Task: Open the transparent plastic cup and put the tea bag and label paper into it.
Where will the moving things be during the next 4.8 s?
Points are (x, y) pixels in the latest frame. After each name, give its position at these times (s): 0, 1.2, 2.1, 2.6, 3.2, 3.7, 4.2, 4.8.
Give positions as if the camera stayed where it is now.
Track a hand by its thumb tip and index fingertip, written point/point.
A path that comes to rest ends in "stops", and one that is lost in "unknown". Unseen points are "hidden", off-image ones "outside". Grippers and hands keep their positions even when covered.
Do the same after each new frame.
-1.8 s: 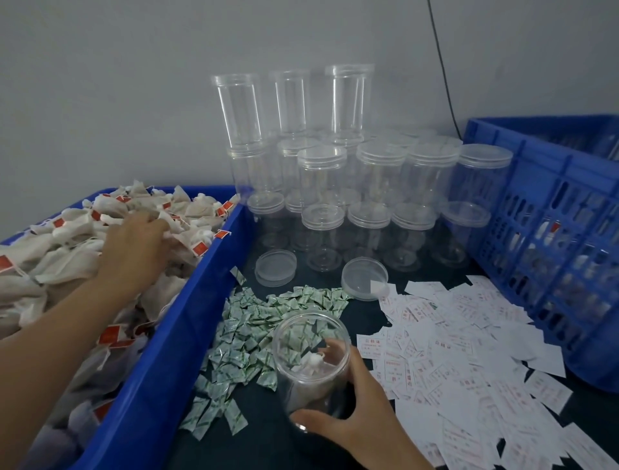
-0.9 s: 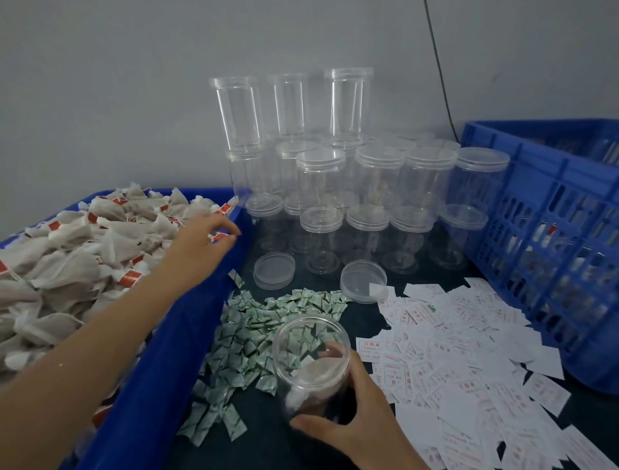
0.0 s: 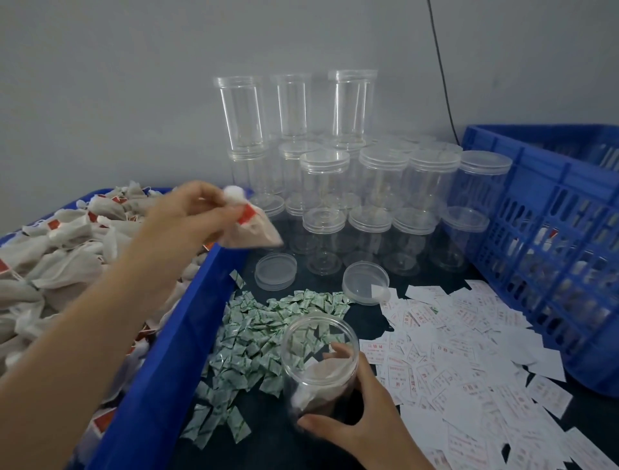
white tea bag: (250, 225) (319, 365) hidden hidden hidden hidden hidden hidden
white tea bag: hidden hidden hidden hidden (166, 223) (318, 353) (316, 364) (309, 366)
left hand: (247, 206)/(242, 202) (174, 287)/(162, 281) (186, 267)/(185, 242) (130, 316)/(153, 298) (187, 232)/(157, 219) (311, 351)/(330, 327) (353, 398)/(312, 299) (346, 376)/(298, 318)
right hand: (295, 437)/(327, 345) (294, 441)/(323, 346) (293, 437)/(323, 346) (292, 440)/(323, 347) (294, 437)/(322, 346) (292, 438)/(320, 348) (300, 453)/(316, 339) (306, 341)/(305, 330)

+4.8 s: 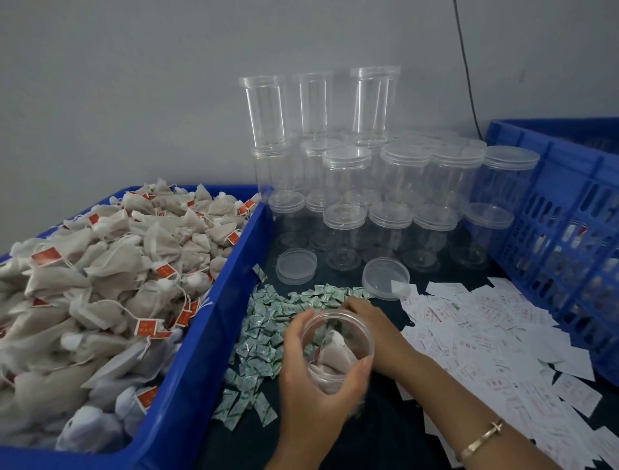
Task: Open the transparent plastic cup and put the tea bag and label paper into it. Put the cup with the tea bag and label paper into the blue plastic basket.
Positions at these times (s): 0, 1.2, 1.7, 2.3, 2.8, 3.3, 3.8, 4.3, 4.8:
transparent plastic cup: (337, 359) (337, 357) (336, 356) (336, 357) (333, 357) (334, 365) (566, 190) outside hidden
white label paper: hidden hidden (416, 351) (397, 302) (333, 346) (336, 349) (557, 156) outside hidden
left hand: (372, 363)/(324, 308) (368, 361)/(322, 310) (367, 362)/(322, 310) (366, 359)/(321, 309) (363, 358)/(319, 309) (375, 423)/(317, 328) (492, 293)/(477, 211) outside outside
right hand: (328, 332)/(327, 322) (407, 375)/(405, 338) (404, 347)/(417, 344) (403, 288)/(402, 283) (320, 335)/(324, 321) (308, 388)/(333, 297) (601, 131)/(565, 98) outside outside

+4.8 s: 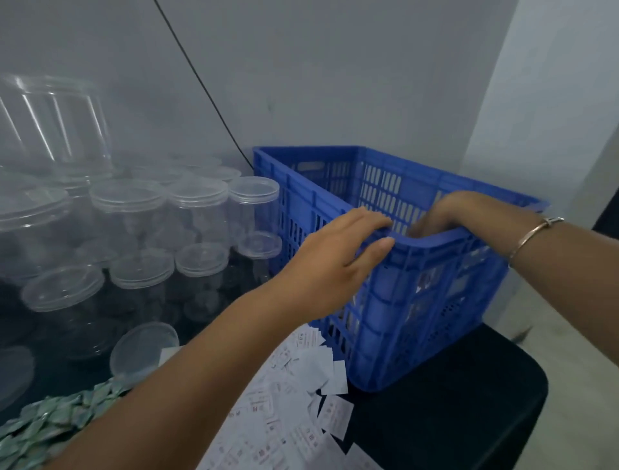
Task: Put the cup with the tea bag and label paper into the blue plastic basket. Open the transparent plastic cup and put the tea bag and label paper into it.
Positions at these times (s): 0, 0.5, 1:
left hand: (387, 238)/(393, 222) (384, 257)/(382, 213) (159, 211)/(176, 217)
right hand: (411, 252)/(412, 243) (417, 253)/(423, 244) (249, 179)/(244, 170)

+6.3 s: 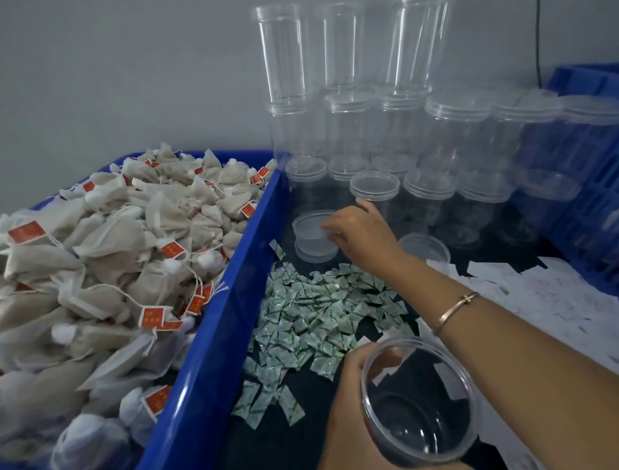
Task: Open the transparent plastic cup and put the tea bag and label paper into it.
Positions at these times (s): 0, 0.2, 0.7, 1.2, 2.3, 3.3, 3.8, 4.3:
transparent plastic cup: hidden hidden hidden (389, 410) (394, 403) (393, 404) (391, 346) (390, 345)
white tea bag: hidden hidden hidden hidden hidden (382, 407) (387, 358) (385, 353)
white tea bag: hidden hidden hidden hidden hidden hidden (209, 256) (353, 225)

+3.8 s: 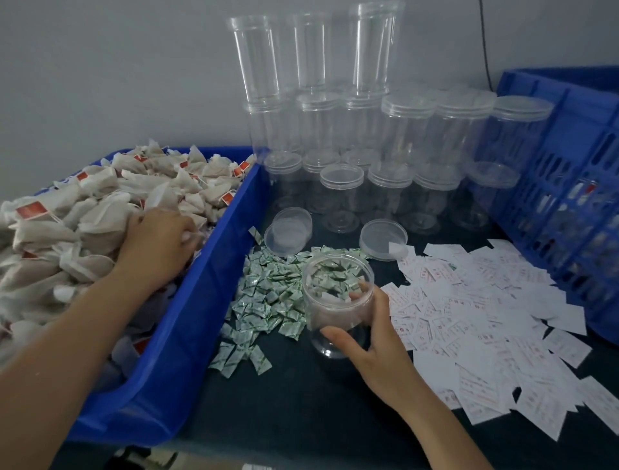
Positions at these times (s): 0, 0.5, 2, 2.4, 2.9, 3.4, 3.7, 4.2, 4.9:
white tea bag: (190, 235) (296, 198) (346, 307) (345, 308) hidden hidden hidden hidden hidden
white tea bag: hidden hidden hidden (265, 182) (342, 311) (343, 309) (343, 311) hidden hidden
white tea bag: hidden hidden hidden hidden hidden (172, 231) (193, 191) (331, 281) (335, 302)
left hand: (193, 229)/(188, 235) (283, 180)/(293, 174) (193, 224)/(201, 222) (264, 167)/(254, 167) (232, 199)/(238, 180) (181, 224)/(165, 227) (187, 174)/(178, 174) (342, 259)/(340, 234) (192, 250)/(180, 254)

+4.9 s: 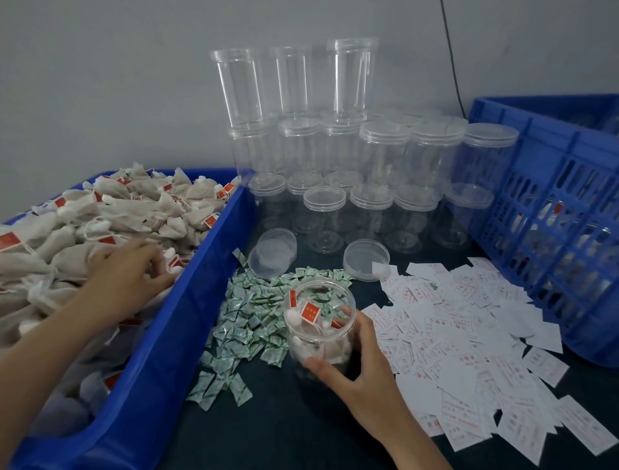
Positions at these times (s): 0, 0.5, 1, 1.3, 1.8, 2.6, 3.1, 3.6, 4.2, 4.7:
white tea bag: (166, 262) (146, 252) (308, 275) (326, 334) stops
small green sachet: hidden hidden hidden hidden hidden hidden (324, 264) (324, 247) hidden hidden
left hand: (172, 276)/(159, 281) (124, 225)/(110, 237) (315, 242)/(292, 240) (333, 299)/(313, 266) (356, 340)/(301, 275) (352, 333)/(296, 280) (353, 331)/(297, 281) (354, 332)/(297, 283) (353, 334)/(298, 284) (353, 332)/(303, 286)
right hand: (303, 367)/(333, 306) (304, 363)/(332, 309) (304, 363)/(332, 309) (304, 366)/(335, 306) (346, 370)/(323, 310) (314, 286)/(316, 286) (324, 257)/(318, 248) (324, 240)/(320, 234) (376, 331)/(377, 315) (355, 329)/(367, 314)

